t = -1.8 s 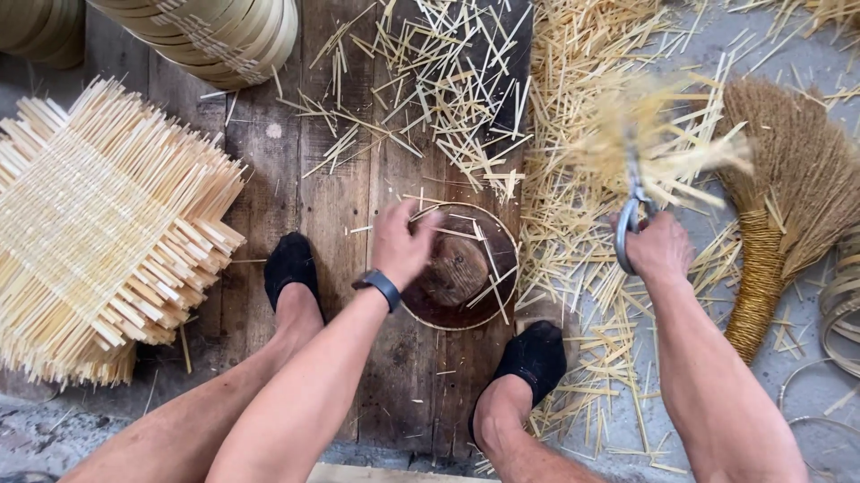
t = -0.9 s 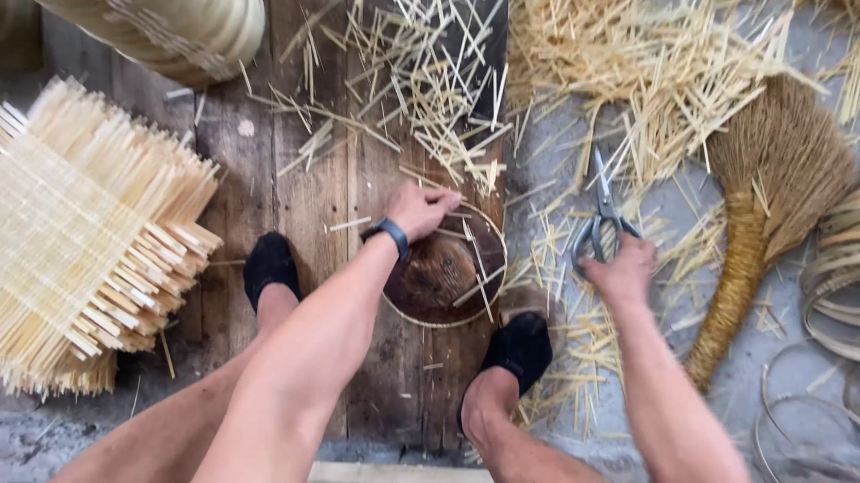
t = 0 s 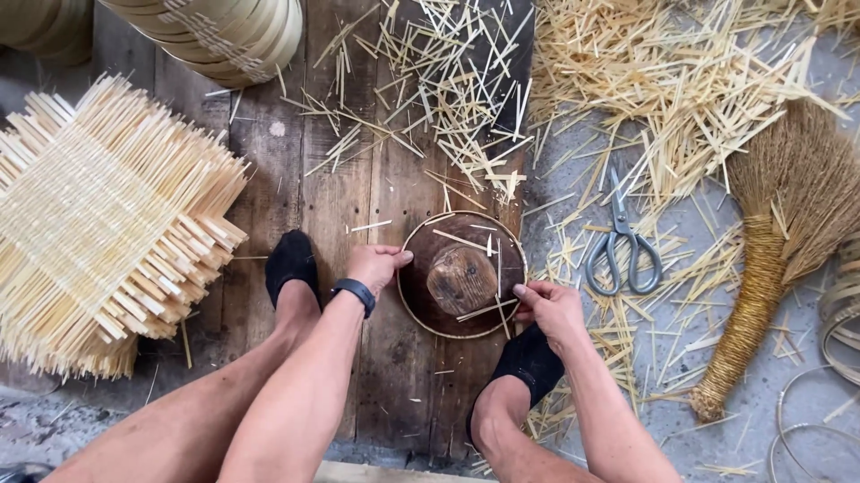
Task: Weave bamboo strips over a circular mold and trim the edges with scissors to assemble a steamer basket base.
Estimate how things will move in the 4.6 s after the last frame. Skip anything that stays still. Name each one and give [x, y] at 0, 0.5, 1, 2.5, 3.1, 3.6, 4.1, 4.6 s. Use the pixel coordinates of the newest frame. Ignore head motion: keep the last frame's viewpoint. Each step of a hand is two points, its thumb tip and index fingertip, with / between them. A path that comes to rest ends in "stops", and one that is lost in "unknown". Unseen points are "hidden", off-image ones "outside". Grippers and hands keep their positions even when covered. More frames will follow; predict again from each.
round dark wooden mold: [461, 275] [462, 253] [493, 267] [569, 282] [533, 280] [473, 244] [492, 256] [456, 245]
round woven bamboo tray: [461, 275] [465, 253] [472, 229] hidden hidden hidden hidden hidden
woven bamboo mat: [87, 215] [87, 215] [87, 215] [87, 215] [87, 215] [87, 215] [81, 219] outside
left hand: [412, 253]/[406, 250] [429, 289]/[433, 283] [447, 271]/[440, 239] outside outside [359, 215]/[351, 185] [184, 280]/[195, 259] [95, 214]/[97, 215]
right hand: [518, 286]/[518, 287] [506, 289]/[500, 290] [488, 285]/[536, 239] [604, 289]/[615, 261] [577, 286]/[562, 251] [581, 223]/[536, 215] [556, 261]/[554, 240] [543, 259]/[542, 250]

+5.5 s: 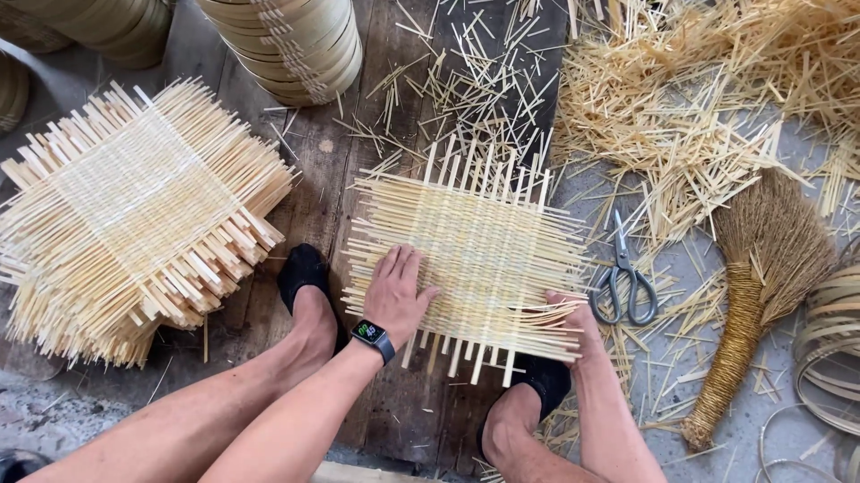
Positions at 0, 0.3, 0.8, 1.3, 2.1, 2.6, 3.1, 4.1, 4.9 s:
woven bamboo mat: [470, 262] [469, 257] [471, 252] [476, 247] [465, 243] [468, 242] [479, 248] [460, 259] [460, 259]
bamboo hoop: hidden hidden hidden hidden hidden outside [850, 427] [514, 351] [493, 283]
bundle of bamboo hoops: hidden hidden outside outside outside [804, 429] [756, 439] stops
left hand: [443, 292]/[420, 253] [435, 286]/[411, 248] [454, 331]/[481, 280] [453, 335]/[478, 281] [449, 329]/[476, 278] [457, 325]/[481, 271] [473, 330]/[498, 272] [474, 212]/[487, 256] [405, 195]/[425, 209]
right hand: [550, 295]/[539, 291] [545, 292]/[534, 289] [557, 295]/[547, 301] outside [851, 441]/outside [824, 480]/[835, 477] [787, 434]/[808, 439] [516, 261]/[518, 249] [602, 232]/[573, 245]

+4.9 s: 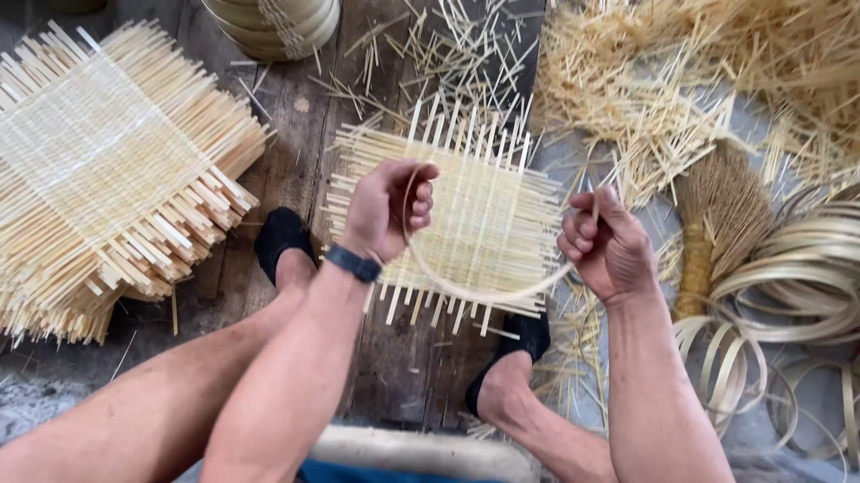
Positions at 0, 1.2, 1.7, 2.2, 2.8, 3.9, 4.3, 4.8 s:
woven bamboo mat: [454, 215] [454, 215] [454, 215] [454, 215] [452, 235] [452, 244] [452, 242] [437, 239]
bamboo hoop: [494, 241] [446, 224] [450, 226] [453, 236] [453, 244] [449, 251] [448, 245] hidden
left hand: [401, 147]/[422, 164] [385, 206]/[382, 198] [389, 209]/[380, 206] [395, 219]/[386, 214] [442, 199]/[437, 178] [462, 180]/[449, 201] [468, 209]/[459, 187] [419, 293]/[435, 282]
right hand: [604, 187]/[573, 202] [510, 233]/[517, 218] [516, 234]/[521, 229] [513, 241]/[519, 236] [432, 284]/[463, 228] [485, 193]/[483, 207] [573, 193]/[563, 197] [592, 297]/[592, 292]

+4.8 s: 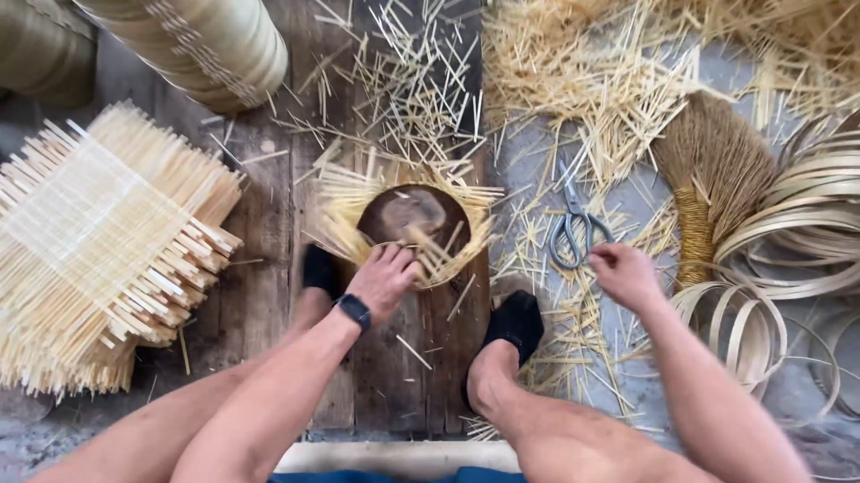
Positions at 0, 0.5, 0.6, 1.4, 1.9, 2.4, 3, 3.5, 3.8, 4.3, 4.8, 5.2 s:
metal scissors: [575, 215] [569, 226] [561, 225] [534, 260] [515, 239] [503, 235] [515, 228] [513, 233] [505, 220] [505, 214] [496, 213] [499, 220]
round dark wooden mold: [414, 225] [413, 225] [424, 228] [424, 229] [435, 240] [442, 259] [432, 249] [435, 256] [435, 255] [430, 243] [432, 247] [432, 251]
woven bamboo mat: [406, 228] [410, 228] [420, 227] [418, 227] [431, 238] [434, 254] [429, 246] [433, 253] [433, 253] [426, 245] [430, 249] [432, 253]
fringe of bamboo trimmings: hidden hidden hidden hidden hidden [482, 244] [471, 205] [493, 217] [486, 214] [504, 224] [538, 260] [553, 292]
left hand: [404, 283]/[415, 270] [437, 257]/[405, 201] [443, 267]/[424, 201] [445, 266]/[416, 202] [450, 273]/[438, 209] [440, 291]/[455, 231] [445, 277]/[433, 215] [452, 247]/[419, 170] [462, 236]/[393, 171] [467, 261]/[409, 217] [452, 281]/[445, 224] [431, 296]/[456, 243]
right hand: [593, 262]/[594, 257] [565, 273]/[578, 263] [557, 278]/[563, 267] [524, 282]/[547, 287] [526, 263]/[546, 255] [523, 247]/[545, 239] [539, 246]/[548, 239] [540, 254]/[547, 242] [521, 249]/[537, 221] [531, 244]/[540, 225] stops

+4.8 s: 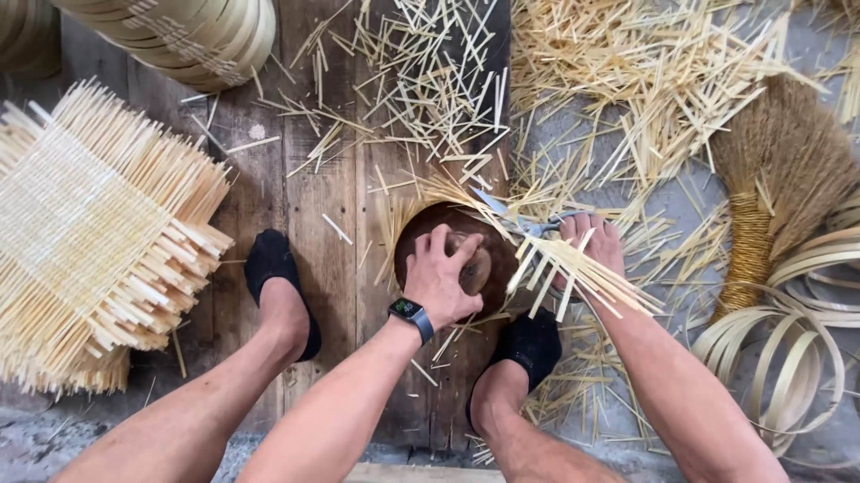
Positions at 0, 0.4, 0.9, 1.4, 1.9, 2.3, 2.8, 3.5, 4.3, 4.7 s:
metal scissors: [531, 225] [533, 231] [546, 232] [551, 230] [527, 227] [621, 227] [644, 222] stops
round dark wooden mold: [457, 260] [457, 265] [453, 261] [448, 261] [451, 267] [470, 272] [470, 272] [473, 273] [461, 260] [463, 261]
woven bamboo mat: [454, 258] [456, 262] [452, 261] [449, 261] [451, 267] [454, 268] [476, 276] [472, 273] [460, 262] [437, 230]
bamboo hoop: hidden hidden hidden hidden hidden hidden [474, 276] [471, 272] [459, 261] [436, 228]
fringe of bamboo trimmings: [571, 268] [585, 303] [580, 292] [576, 276] [565, 278] [596, 217] hidden hidden hidden hidden
left hand: [477, 294]/[472, 231] [453, 309]/[483, 252] [472, 296]/[472, 223] [478, 297]/[468, 221] [478, 302]/[484, 241] [473, 267]/[458, 217] [478, 200]/[466, 209] [414, 243]/[407, 244] [429, 297]/[435, 291] [420, 278]/[415, 259]
right hand: [563, 250]/[578, 232] [566, 243]/[575, 235] [565, 237]/[577, 234] [573, 236]/[582, 237] [576, 238]/[569, 222] [600, 230]/[621, 223] [526, 254]/[533, 247] [578, 239]/[574, 237] [504, 285]/[501, 290] [467, 291]/[508, 232]

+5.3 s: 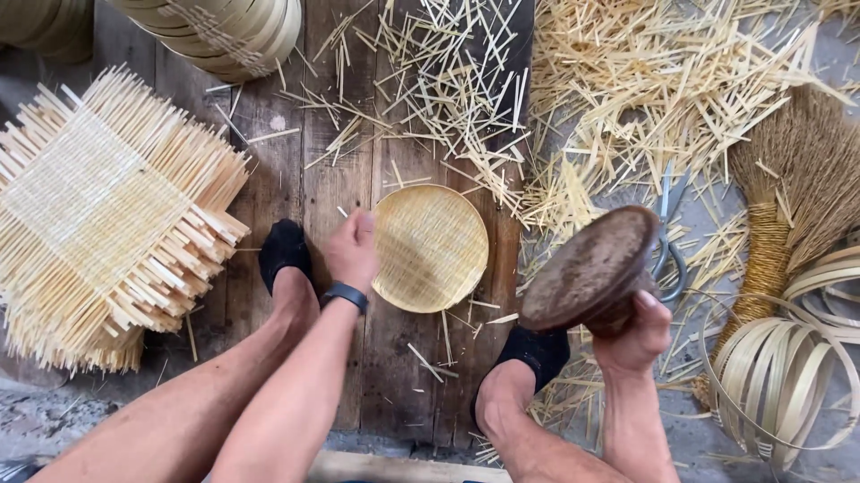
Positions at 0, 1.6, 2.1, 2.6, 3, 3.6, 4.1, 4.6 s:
round dark wooden mold: [591, 272] [488, 259] [455, 205] [455, 205] hidden hidden hidden hidden
tall stack of bamboo trays: [218, 34] [218, 34] [218, 34] outside outside outside outside outside
right hand: [640, 292]/[607, 265] [533, 242]/[533, 246] [516, 120]/[531, 114] outside outside outside outside/[56, 6] outside/[37, 24]

